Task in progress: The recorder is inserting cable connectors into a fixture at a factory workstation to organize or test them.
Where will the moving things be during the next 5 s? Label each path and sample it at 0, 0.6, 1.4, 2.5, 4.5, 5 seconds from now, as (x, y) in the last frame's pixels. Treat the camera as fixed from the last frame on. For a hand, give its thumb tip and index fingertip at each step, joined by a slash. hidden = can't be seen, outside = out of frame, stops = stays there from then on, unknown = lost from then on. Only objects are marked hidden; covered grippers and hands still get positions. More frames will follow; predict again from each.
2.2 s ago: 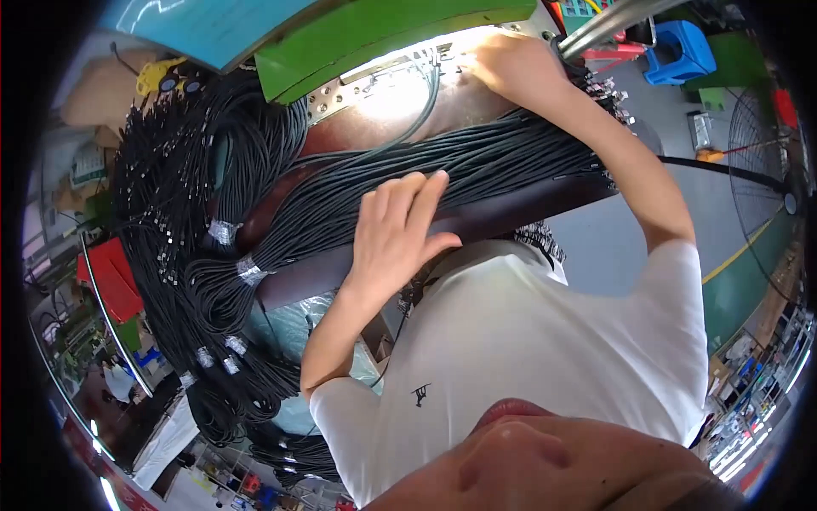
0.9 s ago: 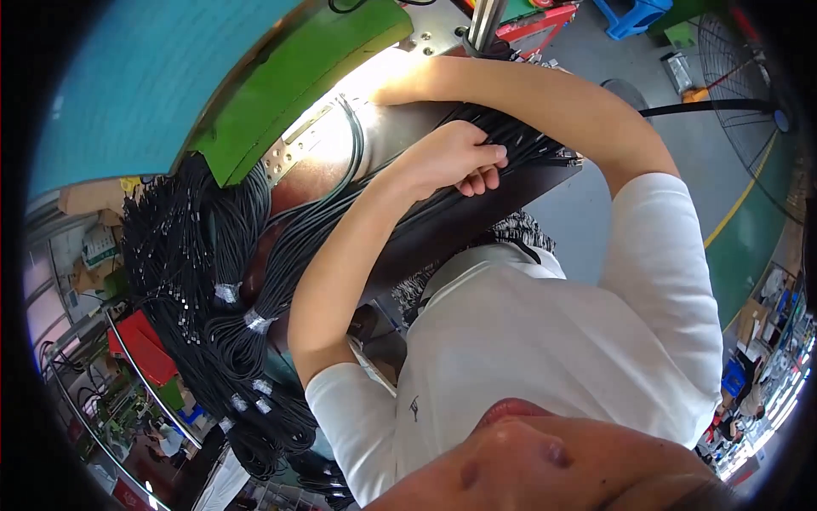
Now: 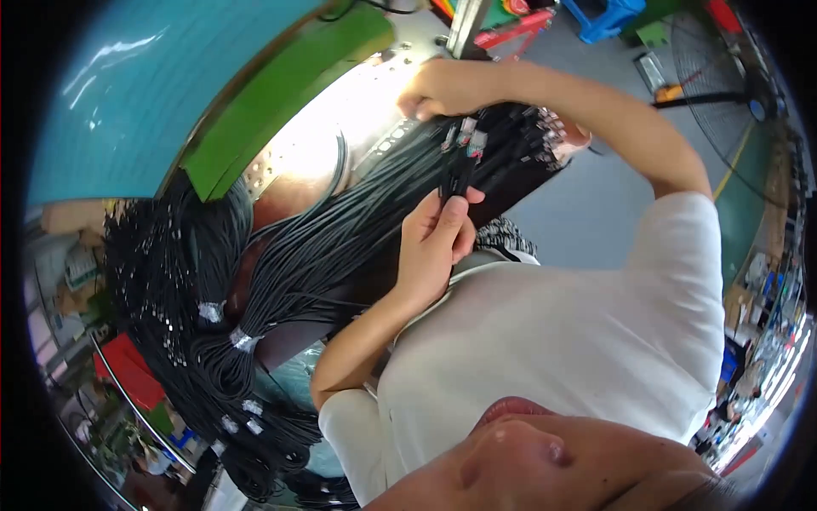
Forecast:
first bunch of black cables: (340, 166) (340, 166) (340, 166) (340, 166) (346, 134) (344, 131)
second bunch of black cables: (456, 176) (376, 184) (377, 201) (395, 194) (436, 180) (431, 179)
metal connector fixture bar: (389, 138) (401, 126) (400, 138) stops
left hand: (465, 202)/(486, 205) (380, 196)/(406, 195) (371, 211)/(405, 211) (388, 209)/(427, 214) (290, 81)/(316, 75) (315, 82)/(345, 79)
right hand: (425, 120)/(414, 112) (405, 168)/(386, 152) (397, 151)/(387, 145) (411, 142)/(403, 135) (447, 103)/(437, 98) (442, 107)/(436, 103)

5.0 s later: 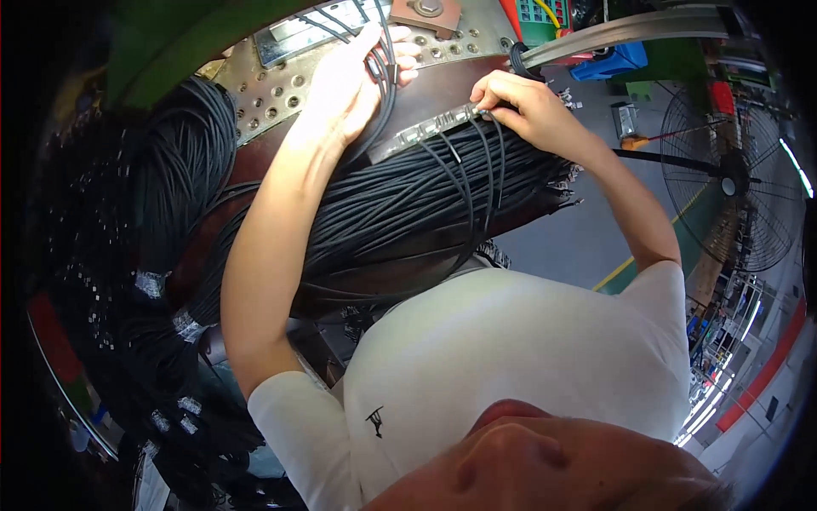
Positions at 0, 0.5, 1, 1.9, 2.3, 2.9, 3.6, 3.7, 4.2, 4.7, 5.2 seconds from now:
first bunch of black cables: (384, 92) (365, 87) (163, 239) hidden hidden hidden hidden hidden hidden hidden hidden
second bunch of black cables: (472, 176) (469, 179) (469, 179) (343, 139) (363, 128) (372, 125) (370, 134) stops
metal connector fixture bar: (319, 32) (336, 48) (353, 65) (371, 80) stops
left hand: (372, 26)/(404, 38) (350, 24)/(375, 27) (60, 285)/(86, 285) (327, 24)/(345, 37) (276, 41)/(286, 16) (310, 39)/(280, 26) (336, 321)/(327, 309) (318, 314)/(310, 307) (314, 297)/(308, 283) (354, 308)/(344, 295) (456, 259)/(442, 196)
right hand: (493, 106)/(489, 100) outside (392, 66)/(383, 51) (388, 27)/(371, 27) (365, 34)/(354, 34) (362, 24)/(357, 22) (570, 185)/(576, 165) (521, 217)/(521, 197) (514, 203)/(508, 189) (530, 226)/(529, 215) (376, 161)/(329, 162)

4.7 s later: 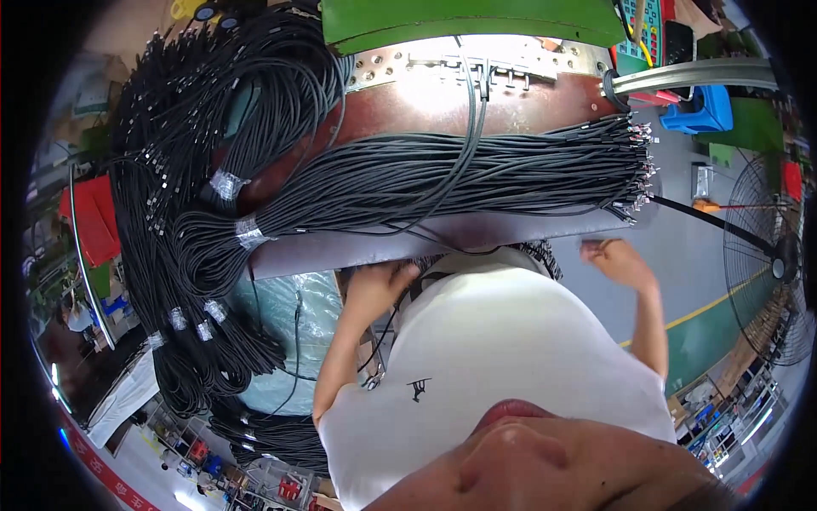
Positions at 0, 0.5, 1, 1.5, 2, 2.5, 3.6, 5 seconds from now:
third bunch of black cables: hidden hidden hidden hidden (613, 156) (627, 179) (523, 149) (501, 157)
metal connector fixture bar: (479, 66) (479, 66) hidden hidden hidden hidden (520, 111) (521, 123)
black plastic runner: (492, 78) (492, 78) (596, 113) (671, 156) hidden hidden hidden hidden
left hand: (407, 271)/(402, 257) (521, 238)/(523, 181) (397, 135)/(389, 131) (414, 152)/(392, 152) (590, 154)/(573, 171) (605, 194)/(604, 206) (510, 162)/(526, 171) (484, 140)/(515, 152)
right hand: (590, 246)/(591, 237) (473, 135)/(432, 123) (506, 77)/(513, 65) (675, 174)/(686, 164) (602, 178)/(614, 132) (637, 185)/(610, 167) (527, 117)/(525, 97) (541, 141)/(529, 127)

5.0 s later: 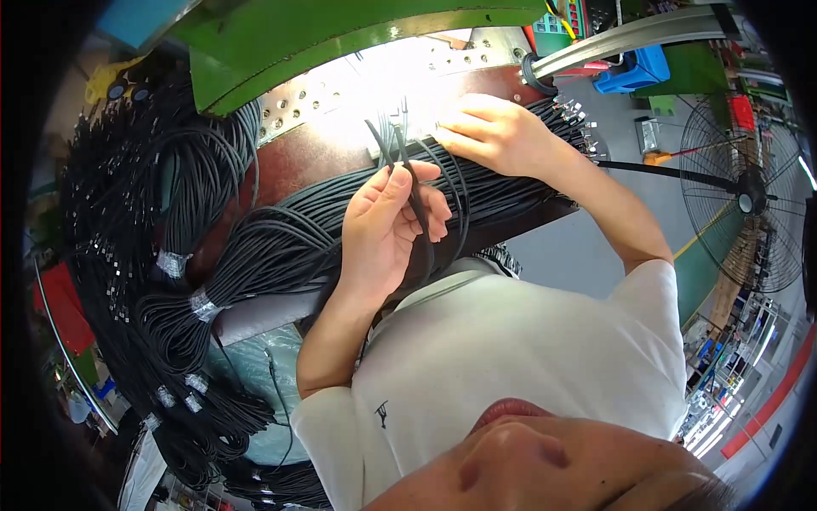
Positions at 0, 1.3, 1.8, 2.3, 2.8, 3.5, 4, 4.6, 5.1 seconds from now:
second bunch of black cables: (393, 134) (393, 134) (393, 134) (393, 134) (393, 134) (381, 124) (374, 138) (153, 297) hidden
third bunch of black cables: (415, 185) (427, 178) (434, 180) (458, 171) (478, 160) (459, 179) (468, 173) (468, 173) (387, 133)
metal connector fixture bar: hidden hidden hidden hidden hidden hidden (354, 39) (376, 80) (391, 75)
metal connector fixture bar: (434, 138) (427, 122) (435, 121) (445, 122) (462, 132) (428, 125) (433, 123) (433, 123) hidden
black plastic runner: hidden hidden hidden hidden hidden hidden hidden (385, 89) (410, 97)
left hand: (396, 169)/(432, 172) (412, 168)/(443, 174) (424, 175)/(453, 184) (459, 184)/(479, 198) (483, 183)/(481, 206) (343, 45)/(371, 45) (353, 65)/(387, 74) (129, 292)/(128, 311) (371, 48)/(396, 67)
right hand: (462, 149)/(446, 138) (442, 135)/(440, 121) (439, 132)/(438, 121) (471, 121)/(466, 111) (480, 109)/(474, 101) (479, 107)/(468, 99) (414, 9)/outside (438, 96)/(431, 76) (376, 32)/(364, 28)

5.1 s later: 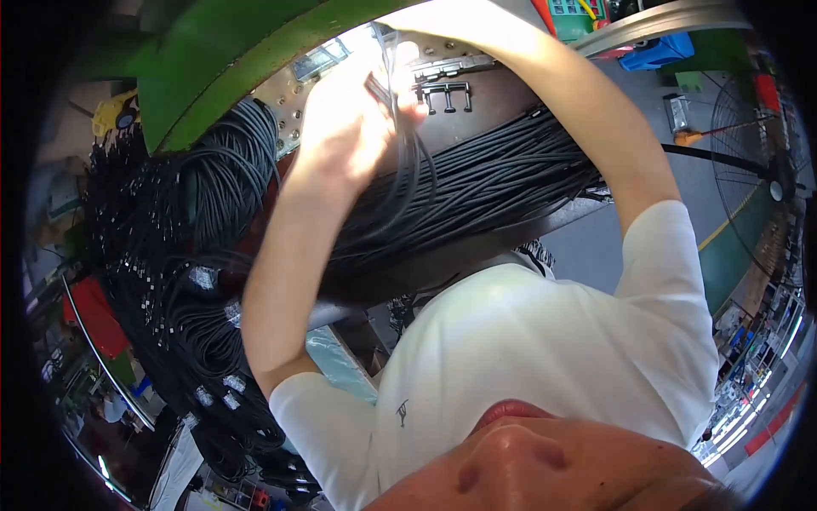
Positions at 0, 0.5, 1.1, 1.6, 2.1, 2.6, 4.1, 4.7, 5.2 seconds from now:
third bunch of black cables: (403, 141) (407, 119) (412, 108) stops
left hand: (375, 52)/(405, 68) (317, 46)/(318, 26) (338, 44)/(311, 24) (335, 39)/(311, 24) (384, 331)/(382, 321) (365, 299)/(352, 288) (360, 230)/(359, 212) (386, 231)/(375, 227) (576, 192)/(554, 205)
right hand: (379, 33)/(366, 29) (389, 34)/(380, 32) (383, 26)/(380, 24) (406, 15)/(405, 15) (618, 185)/(621, 169) (565, 204)/(561, 185) (569, 151)/(570, 108) (584, 160)/(583, 132) (515, 241)/(505, 222)

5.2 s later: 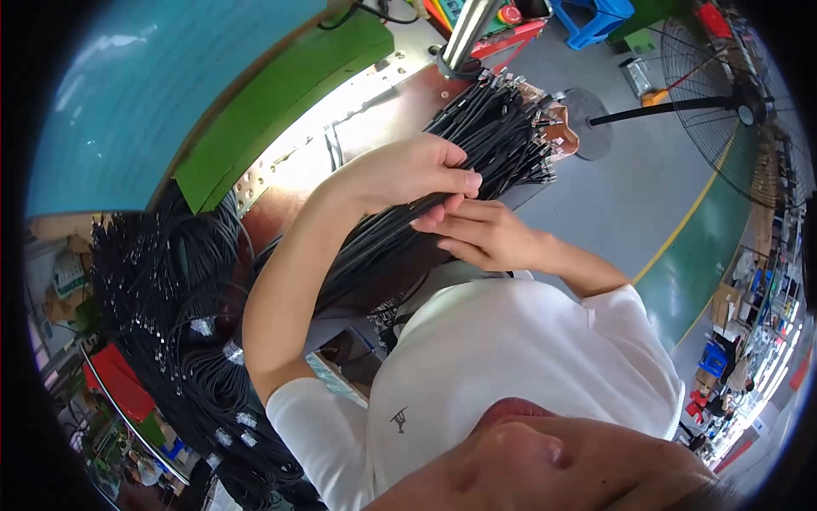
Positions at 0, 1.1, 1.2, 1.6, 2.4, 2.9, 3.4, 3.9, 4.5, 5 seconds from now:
fourth bunch of black cables: (485, 179) (384, 210) (358, 222) (370, 212) (366, 225) (384, 225) (391, 215) (406, 197) (411, 179) (432, 191)
left hand: (481, 180)/(468, 199) (386, 227)/(409, 225) (364, 234)/(394, 228) (374, 229)/(396, 213) (373, 240)/(401, 231) (383, 235)/(414, 231) (385, 228)/(422, 237) (397, 212)/(441, 231) (421, 195)/(441, 216) (289, 174)/(304, 167)
right hand: (448, 242)/(430, 227) (380, 219)/(364, 220) (391, 163)/(369, 152) (392, 136)/(381, 126) (372, 189)/(363, 182) (375, 178)/(356, 174) (391, 162)/(372, 156) (414, 137)/(407, 132) (422, 121)/(410, 116) (431, 119)/(420, 120)

